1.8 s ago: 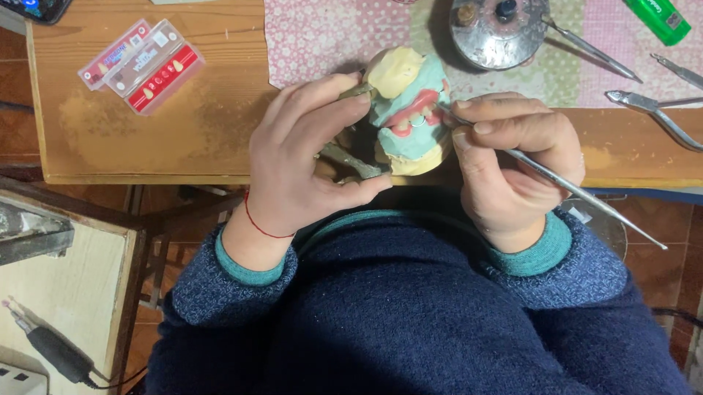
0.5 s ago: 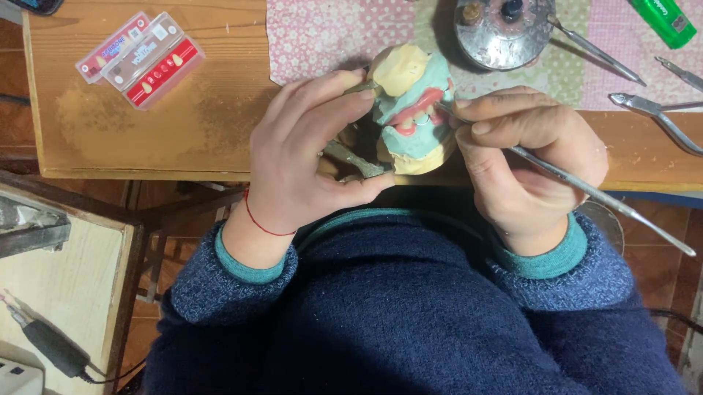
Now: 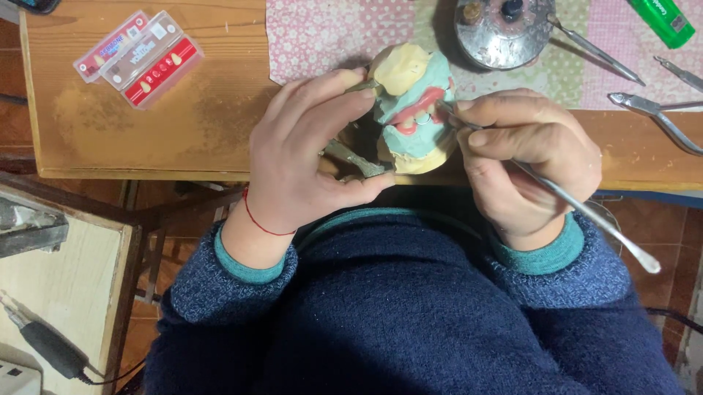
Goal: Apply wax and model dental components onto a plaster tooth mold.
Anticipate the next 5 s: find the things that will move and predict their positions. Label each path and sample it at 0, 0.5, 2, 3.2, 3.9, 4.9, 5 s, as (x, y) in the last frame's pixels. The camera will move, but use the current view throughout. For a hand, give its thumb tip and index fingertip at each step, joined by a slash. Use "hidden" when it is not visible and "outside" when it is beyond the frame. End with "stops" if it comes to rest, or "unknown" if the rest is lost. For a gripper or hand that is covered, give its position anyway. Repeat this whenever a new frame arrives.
metal wax carving tool: (552, 188) (540, 194) (563, 185) (576, 154) (575, 139) (557, 178) (555, 179)
right hand: (467, 137)/(487, 139) (454, 139)/(473, 144) (471, 123)/(492, 135) (475, 112)/(502, 121) (473, 119)/(498, 128) (464, 126)/(489, 132) (464, 122)/(487, 130)

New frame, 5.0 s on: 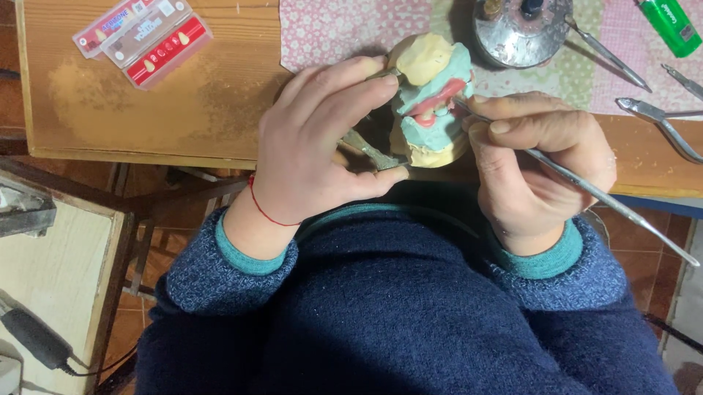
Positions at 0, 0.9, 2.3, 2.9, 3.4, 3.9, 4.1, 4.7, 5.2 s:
metal wax carving tool: (576, 180) (591, 181) (594, 177) (594, 150) (583, 195) (590, 157) (593, 143) (602, 131) (607, 124)
right hand: (486, 118)/(509, 127) (478, 127)/(498, 137) (484, 118)/(506, 131) (501, 112)/(529, 118) (488, 135)/(513, 140) (499, 117)/(518, 132) (493, 121)/(519, 131) (505, 124)/(551, 126) (505, 123)/(554, 120)

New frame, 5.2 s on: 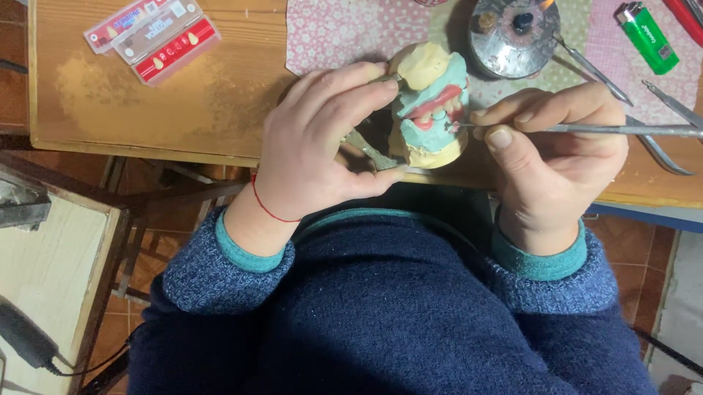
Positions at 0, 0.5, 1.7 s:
left hand: (393, 168)/(386, 94) (403, 169)/(387, 93) (399, 174)/(388, 77)
right hand: (496, 127)/(540, 125) (492, 131)/(530, 126) outside

